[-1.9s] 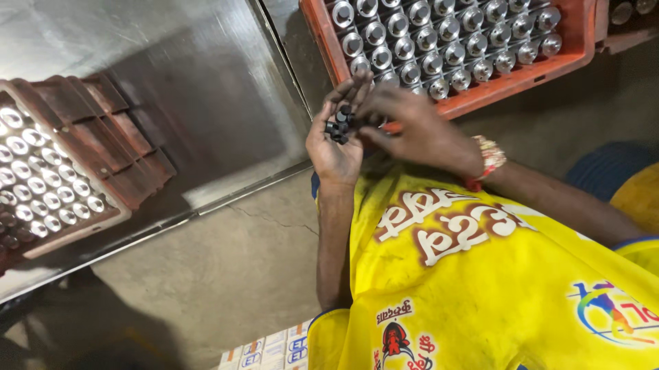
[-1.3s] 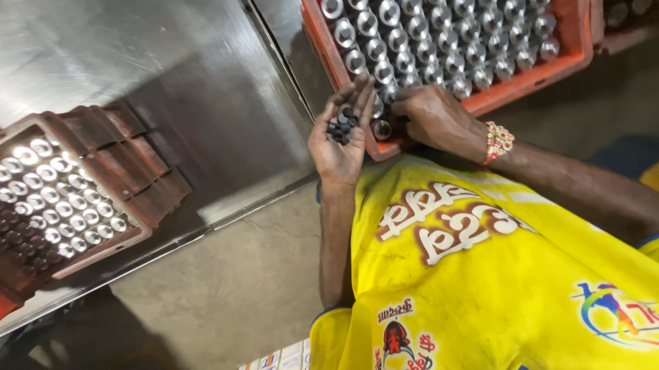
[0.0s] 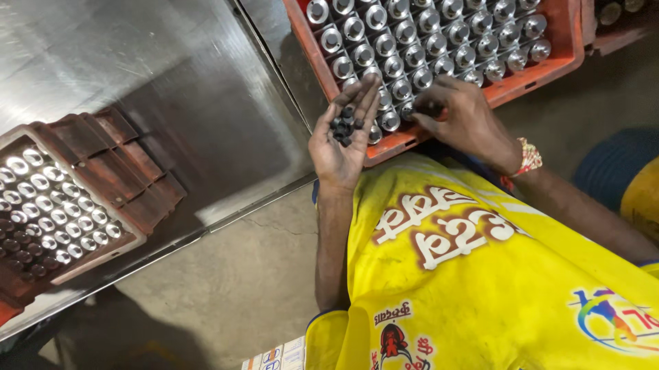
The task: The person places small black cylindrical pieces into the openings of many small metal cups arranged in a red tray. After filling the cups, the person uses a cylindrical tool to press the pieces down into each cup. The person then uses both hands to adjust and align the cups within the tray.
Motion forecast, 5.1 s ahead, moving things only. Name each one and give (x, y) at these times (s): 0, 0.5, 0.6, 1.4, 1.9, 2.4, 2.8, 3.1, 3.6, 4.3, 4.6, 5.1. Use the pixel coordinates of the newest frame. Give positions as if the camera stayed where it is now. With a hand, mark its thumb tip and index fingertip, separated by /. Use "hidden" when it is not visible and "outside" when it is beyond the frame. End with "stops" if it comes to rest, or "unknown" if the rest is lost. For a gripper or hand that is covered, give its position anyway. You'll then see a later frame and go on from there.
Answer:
handful of small black cylindrical pieces: (345, 125) (351, 129) (354, 129) (347, 125) (349, 113) (374, 126) (367, 122) (354, 105) (370, 104) (370, 106) (370, 98) (366, 102)
left hand: (332, 106)/(357, 86) (338, 112)/(360, 93) (339, 112)/(362, 91) (336, 108)/(356, 86) (341, 94)/(364, 71) (366, 103)/(390, 80) (360, 98)/(386, 78) (348, 76)/(376, 59) (351, 72)/(369, 56) (348, 96)/(367, 90) (351, 87)/(368, 83) (347, 91)/(363, 88)
right hand: (410, 121)/(412, 106) (416, 104)/(410, 100) (411, 102)/(410, 96) (441, 110)/(439, 100) (436, 113)/(427, 93) (406, 110)/(400, 96) (465, 95)/(456, 85) (461, 67)/(460, 53) (418, 85)/(419, 72) (431, 124)/(419, 116) (482, 82)/(481, 71) (476, 74)/(487, 65)

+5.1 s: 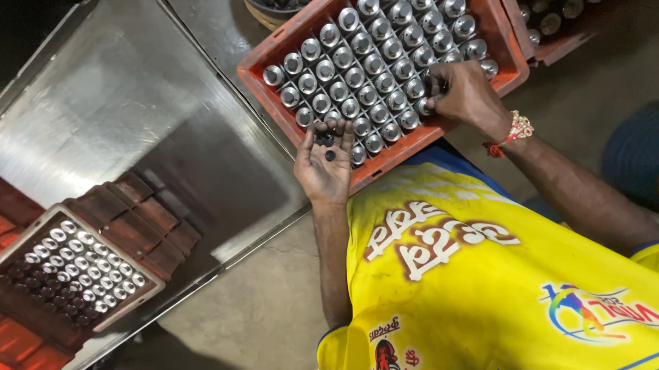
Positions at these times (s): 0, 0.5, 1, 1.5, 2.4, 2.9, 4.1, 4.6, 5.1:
handful of small black cylindrical pieces: (325, 141) (337, 157) (336, 157) (333, 150) (339, 138) (342, 133) (380, 130) (364, 126) (413, 61)
left hand: (308, 134)/(320, 130) (317, 150)/(331, 146) (317, 150)/(330, 146) (314, 141)/(326, 138) (322, 132)/(341, 119) (326, 129)/(341, 124) (364, 120)/(389, 102) (350, 118)/(373, 104) (398, 48)/(425, 36)
right hand: (425, 98)/(433, 89) (437, 97)/(434, 88) (432, 85)/(445, 73) (456, 104)/(454, 87) (366, 156)/(361, 139) (475, 75)/(469, 66) (422, 126)/(420, 107) (487, 73)/(484, 63) outside

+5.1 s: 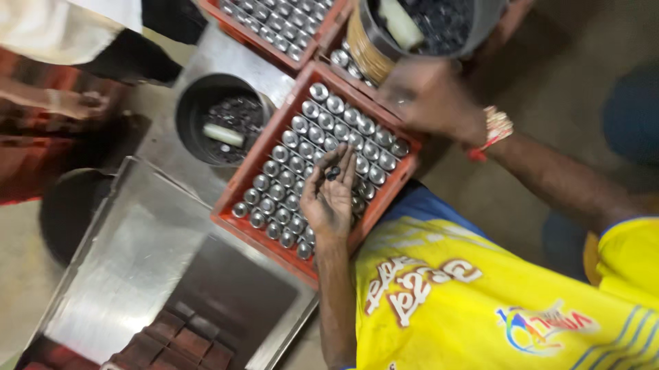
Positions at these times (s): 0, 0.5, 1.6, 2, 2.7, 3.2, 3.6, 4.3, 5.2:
cream cylindrical pressing tool: (399, 23) hidden (236, 213) (230, 209) (252, 168) (280, 138) (292, 117) (317, 67) (309, 87)
left hand: (316, 168)/(332, 154) outside (311, 256)/(273, 249) (313, 255)/(275, 250) (315, 250)/(285, 247) (315, 250)/(285, 249) (316, 251)/(285, 248) (316, 251)/(285, 248) (317, 251)/(278, 245)

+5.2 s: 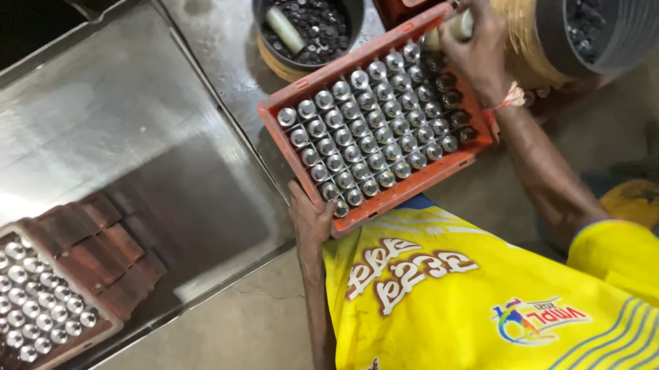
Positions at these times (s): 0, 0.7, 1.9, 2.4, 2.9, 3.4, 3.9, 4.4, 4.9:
cream cylindrical pressing tool: (453, 29) (507, 44) (408, 84) (363, 114) (328, 129) (329, 149) (395, 121) (446, 109) (443, 106)
right hand: (471, 6)/outside (473, 27)/(490, 17) (411, 80)/(423, 63) (355, 107)/(363, 94) (321, 129)/(327, 105) (328, 149)/(329, 130) (361, 137)/(362, 115) (407, 120)/(413, 106) (433, 103)/(442, 92)

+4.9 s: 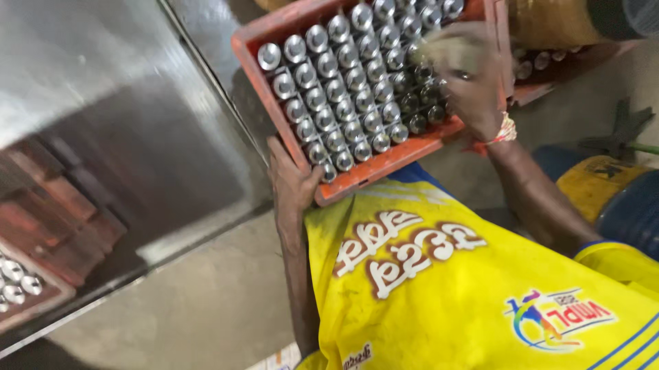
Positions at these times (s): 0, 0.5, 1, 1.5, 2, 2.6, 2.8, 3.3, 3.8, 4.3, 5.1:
cream cylindrical pressing tool: (453, 56) (509, 28) (503, 56) (467, 69) (450, 86) (415, 118) (430, 111) (354, 128) (397, 138) (459, 123) (517, 109)
left hand: (321, 166)/(280, 138) (320, 168)/(276, 136) (319, 170)/(274, 138) (319, 169)/(269, 137) (320, 167)/(270, 134) (321, 162)/(283, 135) (325, 162)/(286, 134) (340, 182)/(290, 139) (304, 153)/(295, 142) (313, 136)/(290, 135) (306, 142)/(281, 130)
right hand: (442, 51)/(455, 37) (498, 17)/(524, 6) (499, 54)/(518, 44) (480, 63)/(498, 50) (443, 89)/(446, 69) (391, 121)/(387, 93) (383, 124)/(377, 95) (330, 146)/(327, 125) (364, 157)/(362, 136) (403, 135)/(400, 113) (483, 105)/(517, 80)

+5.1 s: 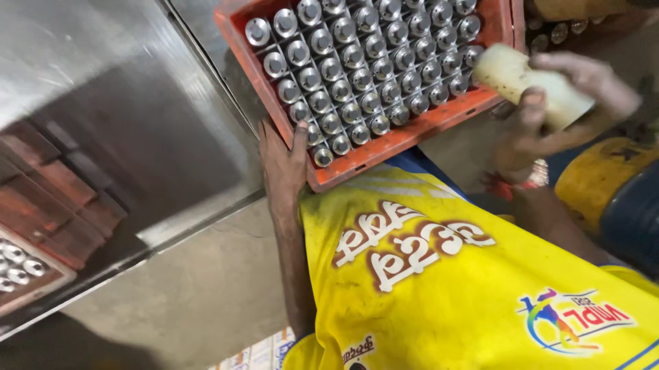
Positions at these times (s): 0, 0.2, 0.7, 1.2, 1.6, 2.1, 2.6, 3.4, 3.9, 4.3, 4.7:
cream cylindrical pressing tool: (533, 86) (539, 73) (527, 67) (515, 61) (577, 77) (556, 71) (486, 100) (410, 137) (359, 150) (363, 160) (412, 135)
left hand: (303, 123)/(277, 111) (302, 125)/(279, 108) (303, 125)/(279, 101) (303, 125)/(275, 102) (304, 123)/(275, 102) (305, 122)/(276, 101) (308, 120)/(278, 108) (310, 120)/(284, 104) (312, 108)/(283, 95) (273, 117)/(279, 105) (280, 129)/(278, 124)
right hand: (494, 81)/(534, 53) (478, 89)/(505, 61) (513, 70)/(537, 45) (512, 62)/(536, 40) (526, 81)/(552, 60) (497, 85)/(517, 69) (464, 98)/(484, 81) (401, 147)/(406, 128) (358, 167)/(355, 142) (343, 179)/(337, 153) (410, 141)/(421, 117)

